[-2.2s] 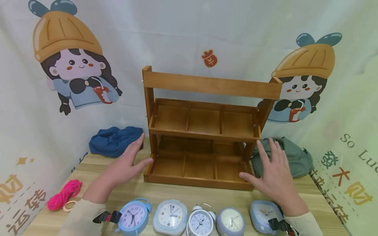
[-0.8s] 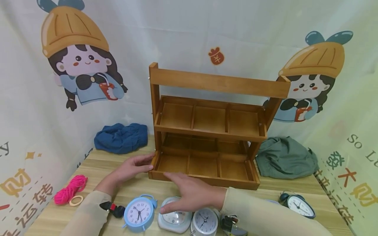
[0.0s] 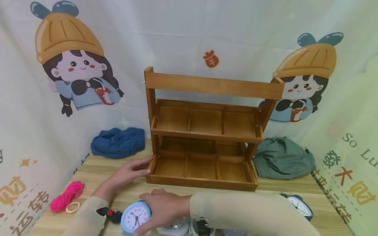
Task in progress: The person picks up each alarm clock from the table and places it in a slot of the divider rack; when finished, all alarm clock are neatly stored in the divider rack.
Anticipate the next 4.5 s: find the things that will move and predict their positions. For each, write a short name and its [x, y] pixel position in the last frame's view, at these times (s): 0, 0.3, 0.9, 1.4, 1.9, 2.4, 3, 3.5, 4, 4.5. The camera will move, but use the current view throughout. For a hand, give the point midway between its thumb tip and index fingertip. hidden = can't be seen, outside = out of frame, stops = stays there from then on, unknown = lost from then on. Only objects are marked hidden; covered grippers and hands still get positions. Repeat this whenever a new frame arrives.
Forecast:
light blue twin-bell alarm clock: [136, 218] [135, 217] [136, 218] [141, 213] [148, 199] [160, 185] [168, 162] stops
right hand: [137, 205] [135, 208] [135, 210] [140, 206] [147, 193] [158, 181] [165, 160] [165, 159] [166, 159] [167, 171]

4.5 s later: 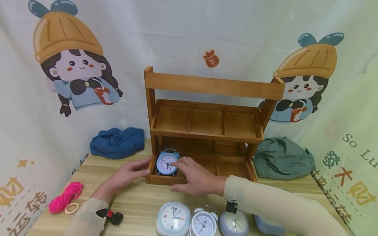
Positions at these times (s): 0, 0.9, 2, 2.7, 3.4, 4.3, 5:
white rounded-square alarm clock: [174, 218] [172, 218] [198, 162] [199, 166] [199, 168] stops
right hand: [167, 171] [169, 210] [194, 160] [196, 163] [195, 165] [197, 197] [197, 217]

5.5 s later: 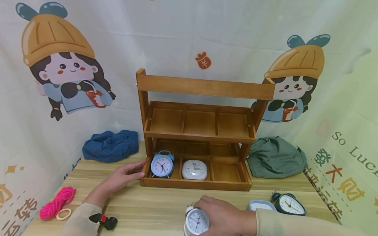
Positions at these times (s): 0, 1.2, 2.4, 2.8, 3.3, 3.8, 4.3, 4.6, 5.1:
white twin-bell alarm clock: [197, 222] [225, 167] stops
round lavender alarm clock: [229, 223] [229, 223] [229, 223] [229, 223] [229, 222] [224, 220] [205, 183] [190, 150] [177, 117]
right hand: [189, 215] [218, 164] [217, 169] [219, 198] [218, 212] [213, 211] [195, 179] [183, 149] [172, 117]

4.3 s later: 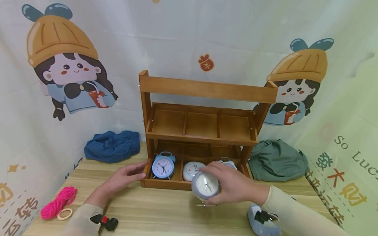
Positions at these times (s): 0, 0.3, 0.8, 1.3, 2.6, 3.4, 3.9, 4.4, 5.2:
round lavender alarm clock: [206, 185] [192, 152] [179, 119] [169, 118] [166, 120] stops
blue square alarm clock: [263, 222] [263, 222] [263, 222] [263, 222] [263, 222] [263, 222] [263, 222] [259, 217] [243, 193]
right hand: [196, 181] [184, 150] [174, 119] [164, 118] [175, 119] [231, 168] [243, 195] [248, 209] [232, 190]

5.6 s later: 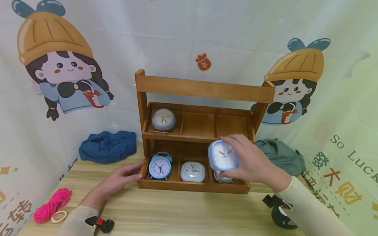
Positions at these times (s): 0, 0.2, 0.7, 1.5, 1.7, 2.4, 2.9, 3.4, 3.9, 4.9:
blue square alarm clock: [223, 156] [215, 138] [199, 122] [195, 123] stops
dark green twin-bell alarm clock: [284, 216] [284, 216] [284, 216] [284, 216] [284, 216] [284, 216] [284, 216] [284, 216] [284, 216] [286, 207]
right hand: [213, 154] [206, 137] [191, 120] [189, 119] [190, 119] [192, 120] [212, 130] [248, 153] [263, 182] [259, 192]

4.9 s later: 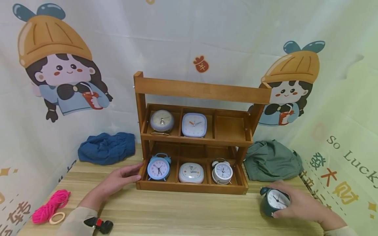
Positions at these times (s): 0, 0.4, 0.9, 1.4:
dark green twin-bell alarm clock: [275, 202] [263, 161] [234, 127] [230, 126]
right hand: [257, 193] [244, 155] [223, 126] [218, 124]

